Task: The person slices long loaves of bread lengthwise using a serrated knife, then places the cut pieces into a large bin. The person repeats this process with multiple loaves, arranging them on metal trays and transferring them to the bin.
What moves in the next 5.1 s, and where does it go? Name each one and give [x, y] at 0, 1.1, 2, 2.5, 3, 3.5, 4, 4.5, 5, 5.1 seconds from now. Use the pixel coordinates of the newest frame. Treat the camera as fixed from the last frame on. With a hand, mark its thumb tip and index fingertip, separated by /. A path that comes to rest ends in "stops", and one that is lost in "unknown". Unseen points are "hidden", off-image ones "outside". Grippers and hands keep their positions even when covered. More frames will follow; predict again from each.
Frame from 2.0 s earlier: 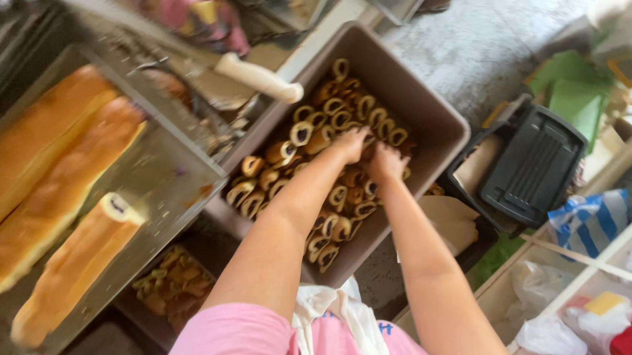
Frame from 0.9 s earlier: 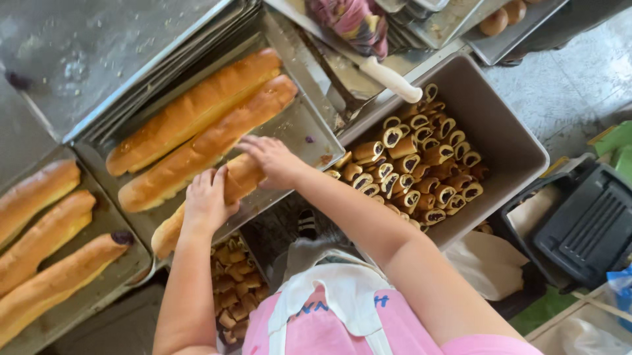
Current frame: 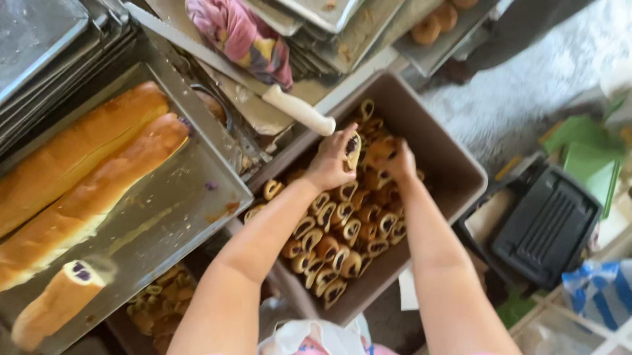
partial filled bread loaf: [57, 304] [57, 304] [57, 304] [57, 288] [280, 197] hidden hidden hidden hidden hidden
long golden bread loaf: [84, 202] [84, 202] [84, 202] [84, 202] [84, 202] [84, 202] [84, 202] [88, 189] [83, 196] [90, 202]
cut bread piece: [381, 153] [368, 144] hidden hidden hidden hidden hidden hidden hidden hidden
left hand: [355, 164]/[354, 118] [337, 165]/[361, 139] [250, 253]/[255, 244] [98, 297]/[60, 273] [294, 206]/[283, 169] [362, 112]/[352, 107] [357, 140]/[347, 116] [92, 237]/[45, 204] [79, 232]/[41, 215] [85, 242]/[43, 224]
right hand: [374, 148]/[393, 127] [365, 163]/[367, 131] [309, 164]/[307, 152] [121, 266]/[81, 250] [358, 151]/[375, 128] [350, 138]/[363, 117] [359, 133]/[368, 105] [188, 159]/[151, 131] [180, 158]/[129, 134] [188, 163]/[139, 140]

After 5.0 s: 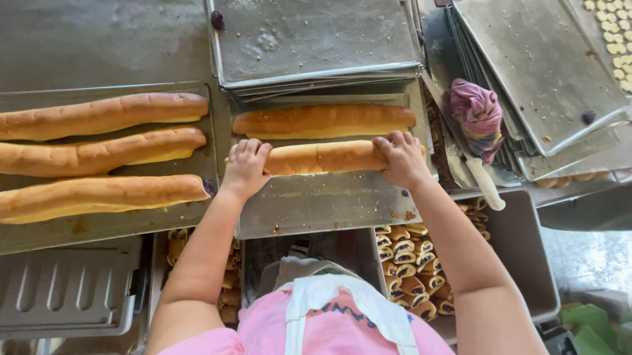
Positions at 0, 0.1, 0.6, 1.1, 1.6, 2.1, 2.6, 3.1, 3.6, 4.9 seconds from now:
serrated knife with white handle: [459, 143] [459, 143] [463, 139] [396, 233] [364, 244] [357, 214] [360, 251] [330, 223] [341, 269] [389, 231]
long golden bread loaf: [324, 158] [332, 164] [338, 181] [334, 178] [340, 176] [340, 172] [340, 175] [342, 173] [343, 173] [341, 178]
left hand: [272, 175]/[270, 149] [275, 185]/[271, 156] [274, 195]/[267, 173] [266, 186]/[262, 169] [333, 202]/[329, 169] [340, 192]/[338, 161] [317, 202]/[310, 159] [313, 198]/[309, 165] [282, 172]/[281, 169] [295, 203]/[286, 160]
right hand: [385, 174]/[374, 141] [392, 180]/[382, 149] [477, 174]/[492, 152] [401, 291]/[411, 277] [370, 314]/[383, 299] [365, 272]/[376, 260] [372, 334]/[385, 316] [337, 281]/[351, 268] [348, 353]/[366, 333] [391, 307]/[405, 294]

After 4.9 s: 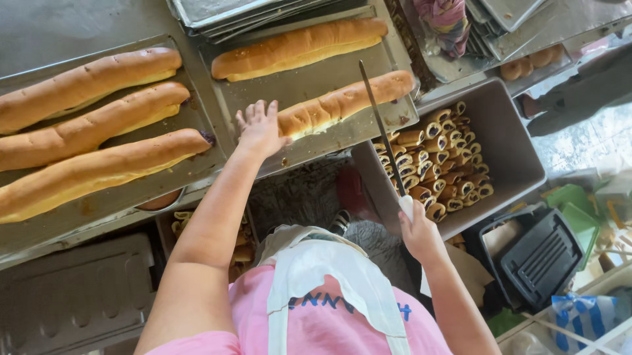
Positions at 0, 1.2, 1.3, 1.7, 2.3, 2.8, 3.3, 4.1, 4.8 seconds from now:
serrated knife with white handle: [387, 146] [414, 156] [414, 147] [414, 146] [433, 168] [485, 105] [442, 45] [429, 48] [429, 48]
long golden bread loaf: [331, 107] [317, 113] [320, 112] [322, 108] [324, 110] [327, 112] [329, 116] [312, 115] [312, 115]
purple-filled bread slice: hidden hidden hidden hidden hidden hidden hidden [434, 114] [468, 193]
left hand: [291, 142]/[272, 101] [352, 120]/[337, 84] [359, 121]/[344, 79] [378, 108]/[368, 74] [374, 111]/[366, 78] [376, 116]/[371, 82] [379, 118]/[373, 87] [434, 131]/[435, 99] [459, 196]/[468, 187]
right hand: [402, 213]/[412, 200] [436, 229]/[442, 218] [433, 214]/[439, 201] [427, 207]/[435, 196] [470, 225]/[468, 213] [510, 149]/[507, 138] [444, 81]/[456, 55] [487, 184]/[506, 171] [478, 200]/[486, 192]

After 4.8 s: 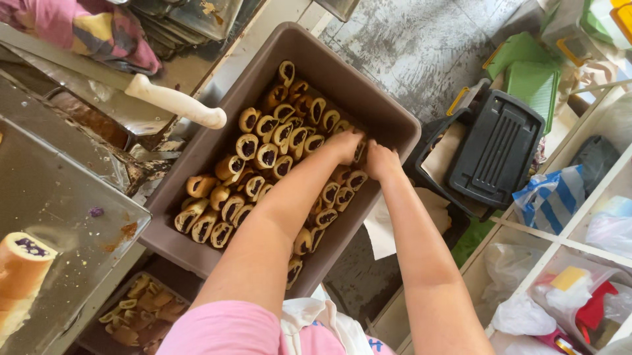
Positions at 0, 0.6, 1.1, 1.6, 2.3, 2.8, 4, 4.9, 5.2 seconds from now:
long golden bread loaf: [15, 281] [15, 281] [0, 312] outside outside stops
purple-filled bread slice: hidden hidden hidden hidden [56, 254] [287, 135] hidden hidden hidden
bunch of filled bread slices: hidden hidden hidden hidden [139, 219] [348, 135] [349, 133] [334, 144] [330, 149]
left hand: [349, 160]/[359, 140] [282, 230]/[292, 212] [25, 328]/outside [58, 316]/outside [79, 278]/[46, 234] [302, 155]/[281, 112] [317, 162]/[329, 123] [313, 148]/[315, 136] [319, 144]/[320, 137]
right hand: [363, 166]/[373, 145] [355, 151]/[354, 113] [89, 267]/[14, 253] [46, 300]/outside [148, 248]/[140, 195] [340, 149]/[365, 122] [349, 153]/[361, 123] [341, 161]/[341, 135] [330, 155]/[332, 137]

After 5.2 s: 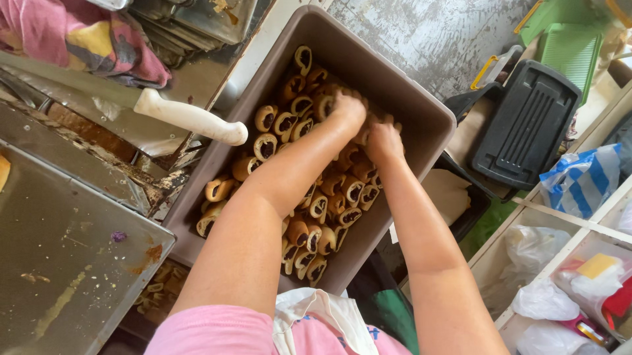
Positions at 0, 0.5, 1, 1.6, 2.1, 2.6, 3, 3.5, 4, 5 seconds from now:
serrated knife with white handle: [101, 88] [101, 88] [101, 88] [101, 88] [101, 88] [101, 88] [101, 88] [101, 88] [101, 88] [116, 157]
long golden bread loaf: outside outside outside outside outside [324, 131] [326, 95] hidden hidden hidden
long browned bread loaf: outside outside outside outside outside outside outside outside outside [27, 248]
left hand: [351, 125]/[352, 116] [350, 104]/[358, 97] [359, 109]/[355, 81] [62, 336]/[24, 304] [2, 354]/outside [158, 292]/[124, 230] [110, 314]/[81, 278] outside outside [28, 317]/outside
right hand: [366, 138]/[368, 118] [350, 131]/[358, 103] [349, 116]/[361, 99] [117, 261]/[91, 258] outside/[40, 349] [328, 132]/[348, 118] [315, 95]/[330, 83] [69, 161]/[41, 133] [1, 166]/outside [198, 213]/[212, 184]

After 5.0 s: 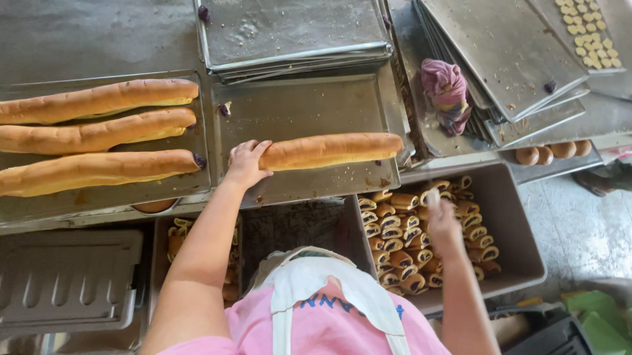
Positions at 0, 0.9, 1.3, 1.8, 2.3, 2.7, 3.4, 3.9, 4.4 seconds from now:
serrated knife with white handle: [420, 158] [348, 203] [347, 205] [338, 209] [326, 187] [329, 214] [298, 192] [369, 194] [360, 185]
long browned bread loaf: [321, 151] [324, 146] [326, 145] [332, 144] [334, 143] [335, 142] [331, 143] [327, 149] [317, 148]
left hand: [272, 175]/[269, 143] [326, 164]/[319, 129] [325, 163]/[319, 128] [305, 168]/[300, 132] [307, 163]/[301, 134] [277, 145]/[276, 139] [279, 169]/[271, 140] [274, 171]/[266, 138] [340, 163]/[334, 124]
right hand: [434, 207]/[441, 203] [358, 265]/[367, 252] [358, 269]/[364, 257] [353, 278]/[362, 265] [339, 244]/[346, 235] [345, 297]/[354, 283] [310, 255]/[317, 246] [369, 271]/[377, 264] [368, 249]/[376, 242]

